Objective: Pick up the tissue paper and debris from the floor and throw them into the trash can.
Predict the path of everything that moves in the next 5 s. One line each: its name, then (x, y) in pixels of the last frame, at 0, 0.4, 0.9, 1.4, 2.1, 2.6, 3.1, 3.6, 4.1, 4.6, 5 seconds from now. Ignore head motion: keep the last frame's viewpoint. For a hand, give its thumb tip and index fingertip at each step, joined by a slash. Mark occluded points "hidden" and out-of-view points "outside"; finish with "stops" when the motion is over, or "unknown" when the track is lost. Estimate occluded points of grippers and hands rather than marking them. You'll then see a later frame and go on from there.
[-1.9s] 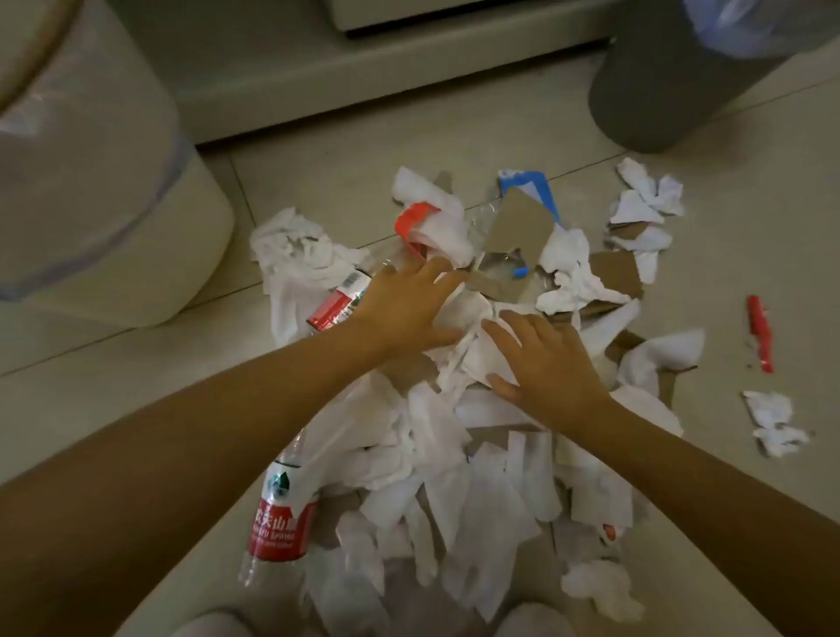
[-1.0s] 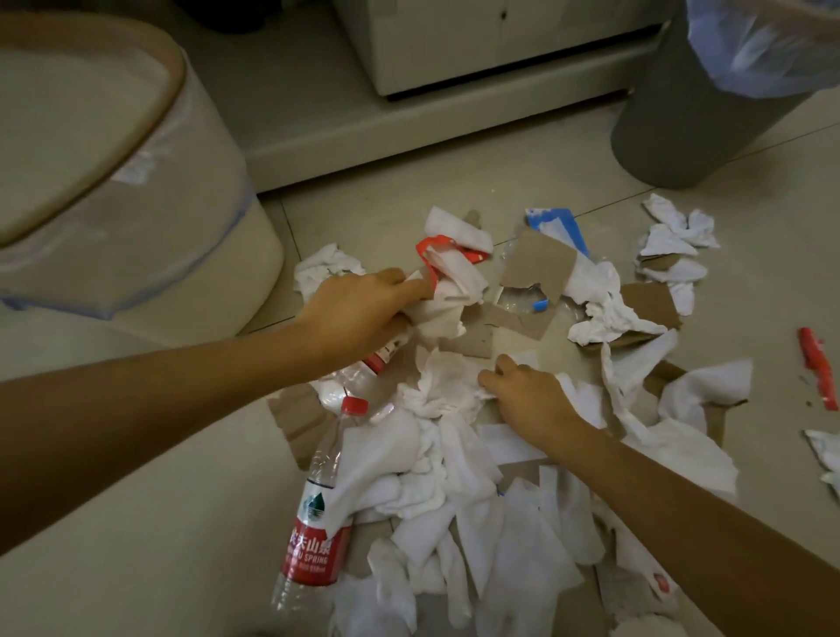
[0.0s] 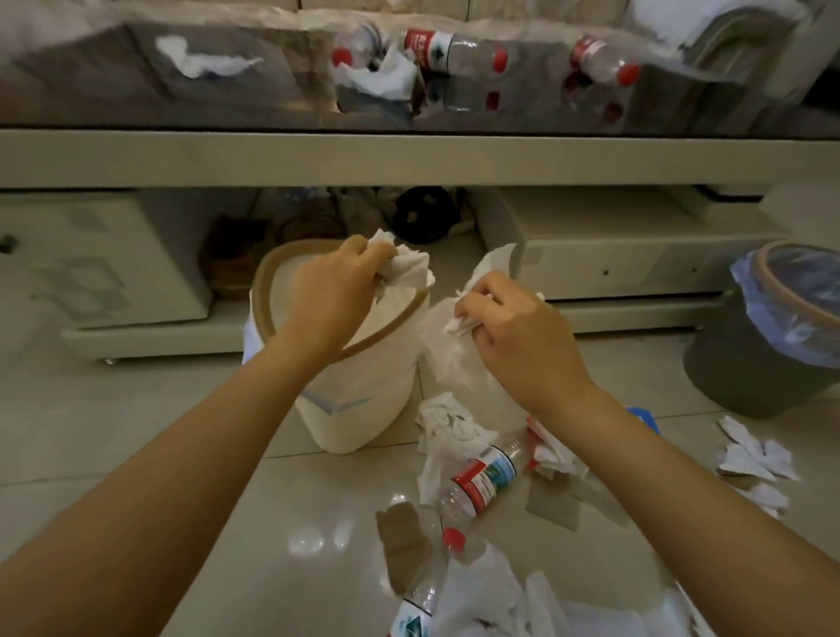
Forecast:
loose crumpled white tissue: (463, 315) (375, 283) (324, 253) hidden hidden hidden hidden hidden hidden hidden hidden
large white tissue wad: (450, 433) (450, 433) (450, 433) (450, 433) (450, 433) (450, 433) (452, 431) (482, 413) (486, 312) (375, 272) hidden
left hand: (378, 275)/(384, 252) (341, 295)/(339, 269) (299, 303)/(297, 275) (351, 303)/(351, 270) (465, 417)/(477, 377) (457, 472)/(475, 413) (464, 456)/(467, 426) (458, 431)/(480, 408) (460, 339)/(479, 310) (341, 291)/(360, 267) (391, 313)/(387, 285)
right hand: (473, 316)/(466, 316) (384, 262)/(376, 263) (310, 279)/(311, 254) (378, 325)/(382, 285) (493, 432)/(496, 382) (508, 490)/(513, 446) (508, 496)/(512, 455) (514, 487)/(516, 446) (513, 430)/(520, 378) (499, 445)/(507, 386) (508, 444)/(516, 387)

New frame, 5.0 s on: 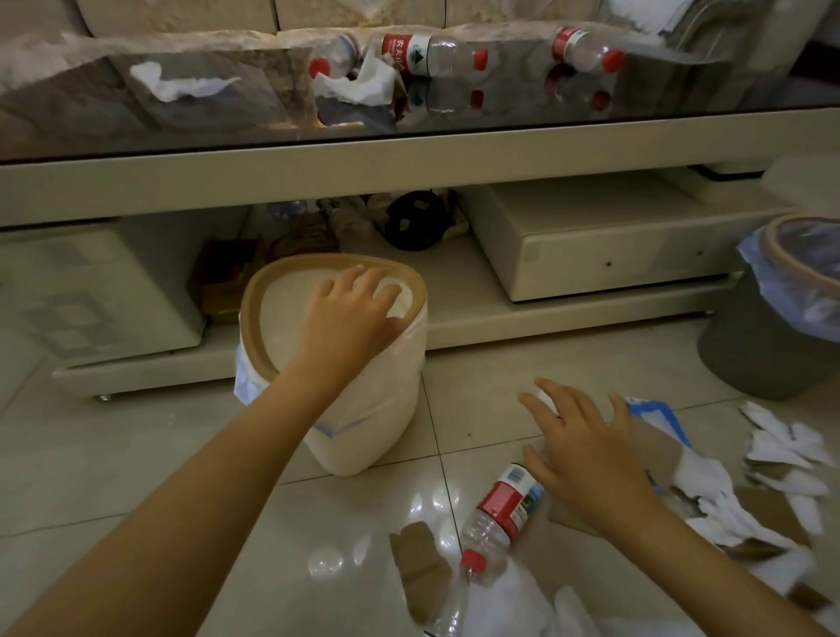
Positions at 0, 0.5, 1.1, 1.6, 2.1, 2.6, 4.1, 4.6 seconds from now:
red plastic strip with white tissue: (569, 444) (569, 444) (569, 444) (569, 444) (557, 448) (550, 448) (326, 275) (330, 312)
gray-brown cardboard piece: (656, 453) (656, 453) (656, 453) (656, 453) (624, 459) (631, 476) (398, 241) hidden
clear water bottle with red cap: (509, 500) (509, 500) (513, 491) (515, 484) (503, 514) stops
left hand: (390, 326)/(383, 297) (533, 444)/(540, 389) (579, 487)/(593, 441) (586, 501)/(600, 453) (569, 501)/(583, 462) (532, 494)/(554, 474) (341, 348)/(361, 301) (324, 340)/(318, 317)
right hand: (525, 457)/(529, 395) (568, 479)/(569, 430) (607, 508)/(623, 462) (615, 472)/(628, 420) (602, 518)/(612, 440) (602, 567)/(608, 491) (413, 290)/(390, 249) (338, 336)/(337, 268)

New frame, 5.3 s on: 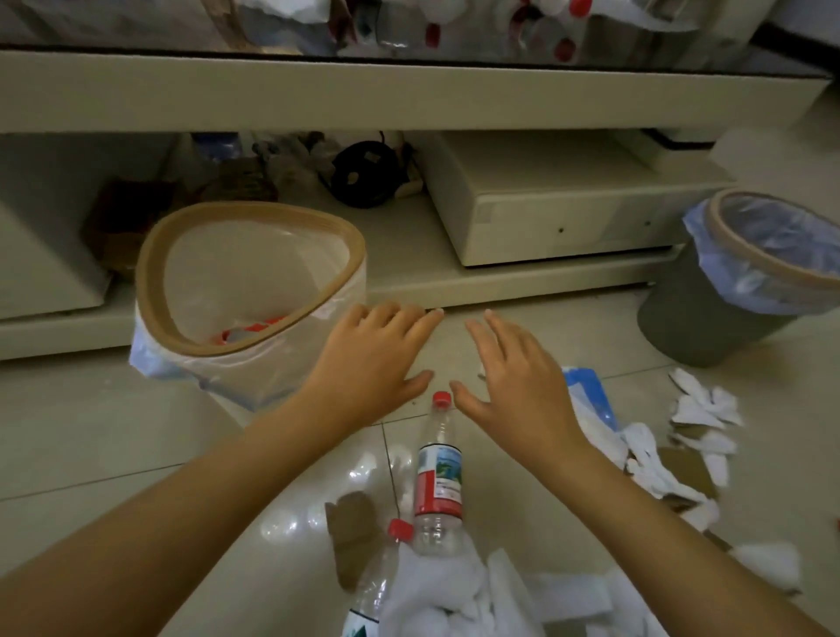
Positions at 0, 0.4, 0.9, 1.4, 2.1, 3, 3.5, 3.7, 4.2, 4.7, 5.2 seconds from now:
folded white tissue: (512, 370) (512, 370) (512, 370) (522, 377) hidden (513, 415) (505, 353) (454, 310) (254, 248) hidden hidden
blue plastic wrapper with tissue: (588, 398) (588, 398) (588, 398) (581, 386) (563, 400) (534, 415) (524, 313) (483, 259) (251, 193) hidden hidden
left hand: (432, 376)/(433, 312) (525, 425)/(530, 373) (522, 404)/(536, 373) (533, 394)/(534, 365) (557, 436)/(546, 393) (506, 421)/(516, 396) (458, 371)/(501, 324) (398, 322)/(455, 273) (205, 302)/(232, 233) (279, 282)/(284, 222) (428, 350)/(433, 285)
right hand: (450, 382)/(473, 320) (553, 458)/(569, 404) (554, 423)/(570, 385) (550, 415)/(570, 376) (531, 449)/(553, 392) (513, 449)/(538, 395) (498, 350)/(536, 290) (449, 306)/(494, 236) (242, 225)/(262, 181) (272, 283)/(286, 217) (440, 359)/(461, 293)

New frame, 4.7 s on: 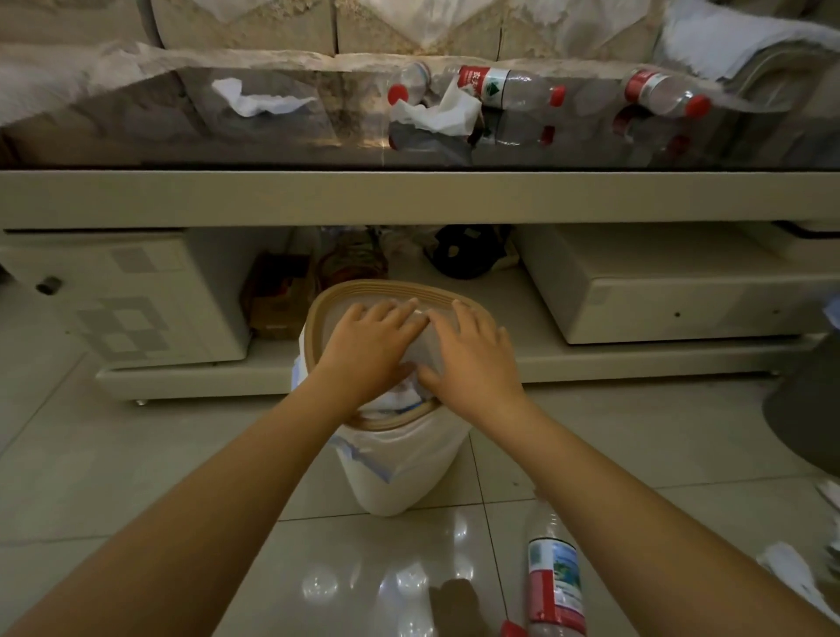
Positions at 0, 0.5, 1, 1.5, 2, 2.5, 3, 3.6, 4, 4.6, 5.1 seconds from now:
brown cardboard strip with crumpled tissue: outside outside outside outside (835, 611) (772, 574) (729, 528) (777, 552) (773, 533) (719, 438) (483, 329)
bunch of tissue and cardboard scraps: outside outside outside outside outside outside outside outside (827, 606) (783, 483) (566, 343)
long crumpled white tissue: hidden hidden hidden hidden outside outside (646, 588) (665, 597) (687, 601) (630, 589) (630, 589)
flat white tissue sheet: hidden hidden hidden hidden outside (803, 626) (743, 581) (776, 595) (785, 587) (764, 591) (764, 591)
left hand: (420, 359)/(428, 304) (575, 444)/(578, 377) (698, 575)/(715, 500) (761, 628)/(779, 552) outside/(835, 623) (717, 569)/(734, 556) (670, 517)/(682, 503) (711, 540)/(726, 527) (709, 529)/(715, 519) (635, 463)/(643, 451) (406, 382)/(402, 366)
right hand: (417, 361)/(433, 301) (586, 455)/(605, 387) (724, 618)/(742, 551) outside outside outside (838, 632)/outside outside/(832, 558) (823, 587)/(817, 579) (798, 503)/(788, 469) (576, 371)/(568, 330)

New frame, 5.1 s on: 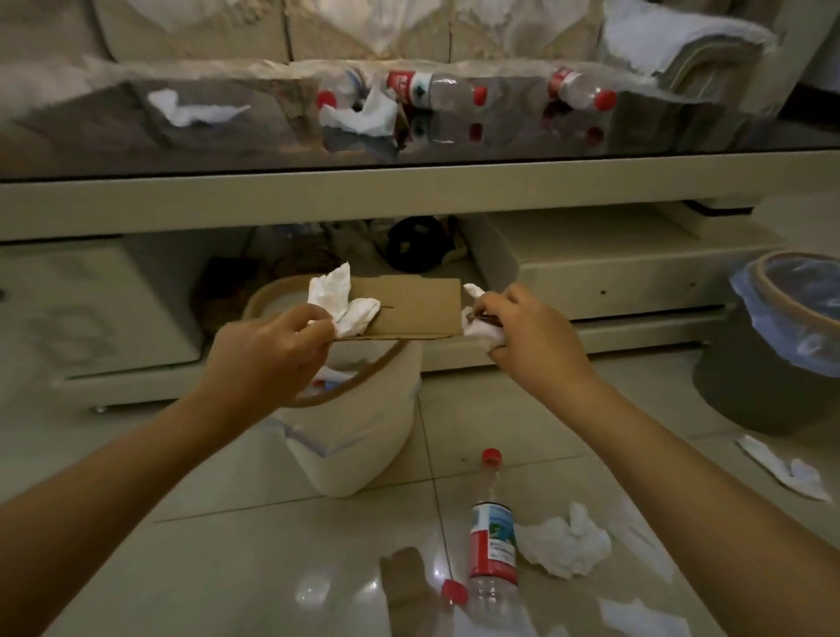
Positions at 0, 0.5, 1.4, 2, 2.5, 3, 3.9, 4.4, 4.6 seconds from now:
brown cardboard strip with crumpled tissue: (391, 307) (325, 371) stops
bunch of tissue and cardboard scraps: (482, 319) (354, 308) hidden hidden hidden hidden hidden hidden hidden
long crumpled white tissue: (564, 544) (564, 544) (564, 544) (564, 544) (564, 544) (636, 579) (611, 541) (705, 505) (680, 505)
flat white tissue sheet: (640, 539) (640, 539) (640, 539) (640, 539) (640, 539) (640, 539) (668, 515) (768, 462) (773, 477)
left hand: (326, 359)/(320, 344) (310, 353)/(312, 335) (457, 407)/(454, 352) (579, 546)/(580, 481) outside/(617, 544) outside/(629, 563) (591, 528)/(607, 513) (674, 498)/(684, 477) (651, 501)/(666, 474)
right hand: (485, 342)/(477, 306) (369, 322)/(362, 298) (482, 426)/(486, 364) (610, 565)/(615, 499) outside/(647, 532) (658, 617)/(661, 506) (675, 533)/(662, 521) (787, 490)/(771, 471) (770, 484)/(769, 455)

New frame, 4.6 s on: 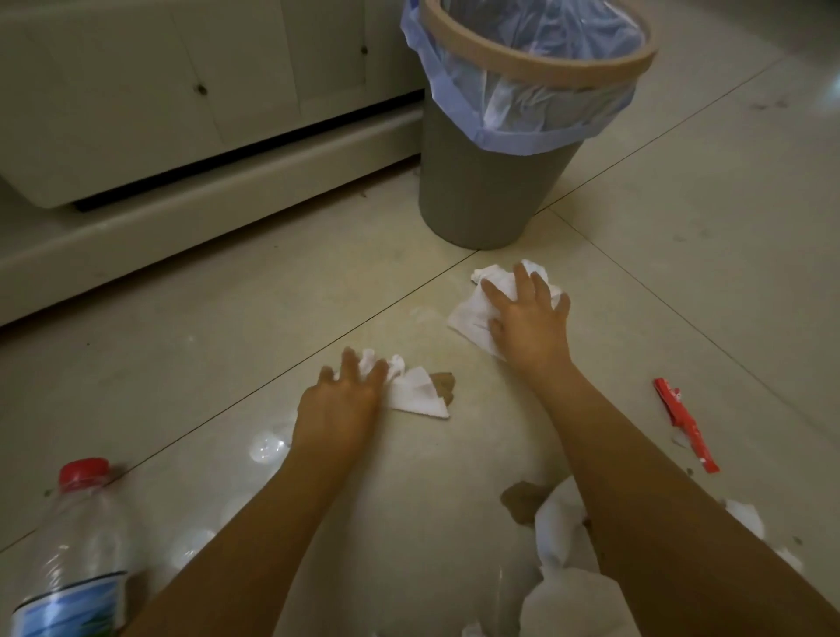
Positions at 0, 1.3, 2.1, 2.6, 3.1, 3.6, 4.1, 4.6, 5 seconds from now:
long crumpled white tissue: (406, 385) (45, 388) outside hidden hidden hidden hidden hidden hidden
twisted white tissue: (518, 278) outside hidden hidden hidden hidden hidden hidden hidden
small brown cardboard scrap: (442, 386) (442, 386) (442, 386) (442, 386) (442, 386) (442, 386) (420, 402) (413, 453) (524, 461)
left hand: (366, 403)/(380, 357) outside unknown
right hand: (492, 315)/(489, 279) (34, 424)/outside unknown

